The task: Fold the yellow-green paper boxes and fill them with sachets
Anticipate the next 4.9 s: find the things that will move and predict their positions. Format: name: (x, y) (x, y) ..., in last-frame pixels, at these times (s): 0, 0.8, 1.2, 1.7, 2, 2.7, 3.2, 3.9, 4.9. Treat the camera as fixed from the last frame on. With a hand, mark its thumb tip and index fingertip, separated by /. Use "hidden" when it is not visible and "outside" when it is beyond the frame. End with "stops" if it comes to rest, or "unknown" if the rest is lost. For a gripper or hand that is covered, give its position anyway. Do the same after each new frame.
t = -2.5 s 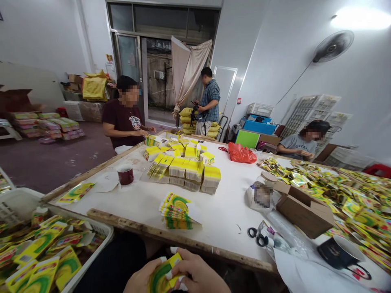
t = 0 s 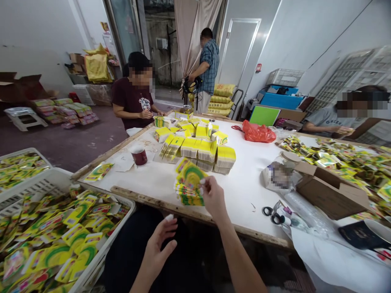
yellow-green paper box: (191, 175) (153, 234) (171, 225) (172, 228) (174, 245) (183, 244) (178, 240) (184, 241) hidden
left hand: (173, 237)/(172, 217) (148, 225)/(156, 224) (163, 223)/(166, 220) (152, 224)/(152, 214) (180, 258)/(175, 223) (185, 254)/(185, 234) (181, 249)/(180, 228) (179, 253)/(182, 230) (140, 231)/(126, 220)
right hand: (203, 189)/(200, 186) (160, 266)/(164, 240) (179, 231)/(179, 229) (191, 231)/(180, 228) (183, 245)/(170, 243) (187, 236)/(179, 219) (187, 241)/(181, 219) (186, 253)/(181, 228) (199, 192)/(197, 188)

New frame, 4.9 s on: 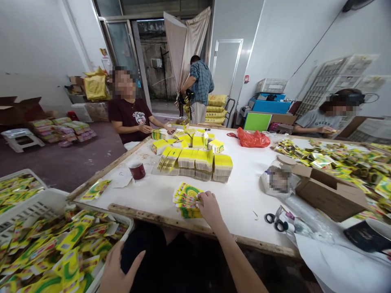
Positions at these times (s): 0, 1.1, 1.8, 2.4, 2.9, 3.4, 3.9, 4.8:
yellow-green paper box: (191, 194) (190, 194) (144, 251) (160, 246) (166, 263) (181, 263) (178, 259) (176, 260)
left hand: (139, 250)/(124, 240) (161, 260)/(159, 246) (132, 254)/(149, 234) (148, 249)/(152, 241) (161, 275)/(155, 234) (183, 275)/(176, 243) (183, 274)/(175, 240) (177, 273)/(176, 250)
right hand: (198, 203)/(196, 198) (199, 202)/(199, 196) (166, 274)/(164, 259) (174, 255)/(172, 251) (180, 253)/(173, 264) (176, 251)/(173, 235) (180, 271)/(170, 236) (190, 269)/(180, 259)

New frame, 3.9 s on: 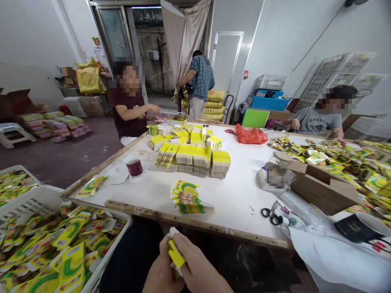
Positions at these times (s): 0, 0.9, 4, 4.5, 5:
yellow-green paper box: (177, 255) (174, 255) hidden (71, 265) (71, 265)
yellow-green paper box: (188, 189) (188, 189) (172, 201) (144, 253) (151, 252)
left hand: (181, 268)/(173, 235) (175, 268)/(174, 246) (158, 251)/(154, 228) (140, 247)/(151, 235) (151, 247)/(155, 236)
right hand: (179, 265)/(168, 232) (188, 263)/(178, 254) (190, 211)/(190, 204) (169, 267)/(170, 250) (162, 266)/(169, 254)

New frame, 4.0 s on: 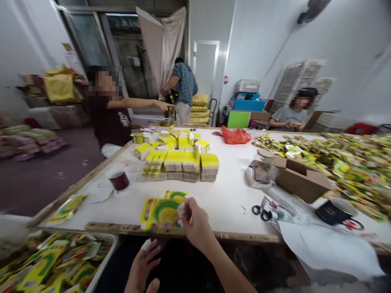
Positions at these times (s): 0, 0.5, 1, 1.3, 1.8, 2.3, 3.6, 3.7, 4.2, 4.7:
yellow-green paper box: (162, 213) (133, 279) (142, 276) (139, 271) (148, 270) (150, 267) (144, 275) (145, 275) (146, 277) (144, 274)
left hand: (148, 275)/(144, 247) (127, 274)/(140, 257) (141, 270)/(146, 256) (136, 266)/(147, 248) (153, 261)/(151, 251) (155, 258)/(154, 249) (145, 268)/(146, 255) unknown
right hand: (182, 221)/(182, 214) (163, 289)/(163, 270) (154, 290)/(162, 274) outside/(160, 276) (164, 283)/(164, 270) (165, 269)/(171, 257) outside/(161, 277) outside/(163, 277) (170, 288)/(167, 276) outside/(158, 278)

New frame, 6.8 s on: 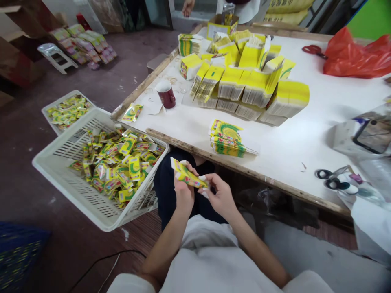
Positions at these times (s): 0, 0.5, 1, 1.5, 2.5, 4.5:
yellow-green paper box: (189, 176) (204, 180) (213, 187) (213, 187) (203, 183) (202, 184)
left hand: (177, 182)/(191, 172) (179, 185)/(180, 157) (218, 201)/(208, 176) (209, 195)/(209, 180) (206, 184)/(207, 175) (202, 193)/(205, 178)
right hand: (201, 188)/(202, 181) (223, 179)/(216, 183) (212, 181)/(209, 168) (210, 183)/(207, 181) (204, 182)/(203, 177) (215, 193)/(205, 184)

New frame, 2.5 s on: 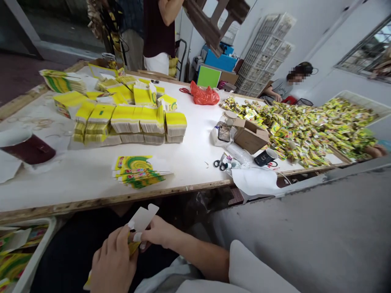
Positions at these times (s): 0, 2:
left hand: (130, 241)/(130, 228) (129, 257)/(129, 232)
right hand: (124, 242)/(127, 233) (145, 243)/(127, 243)

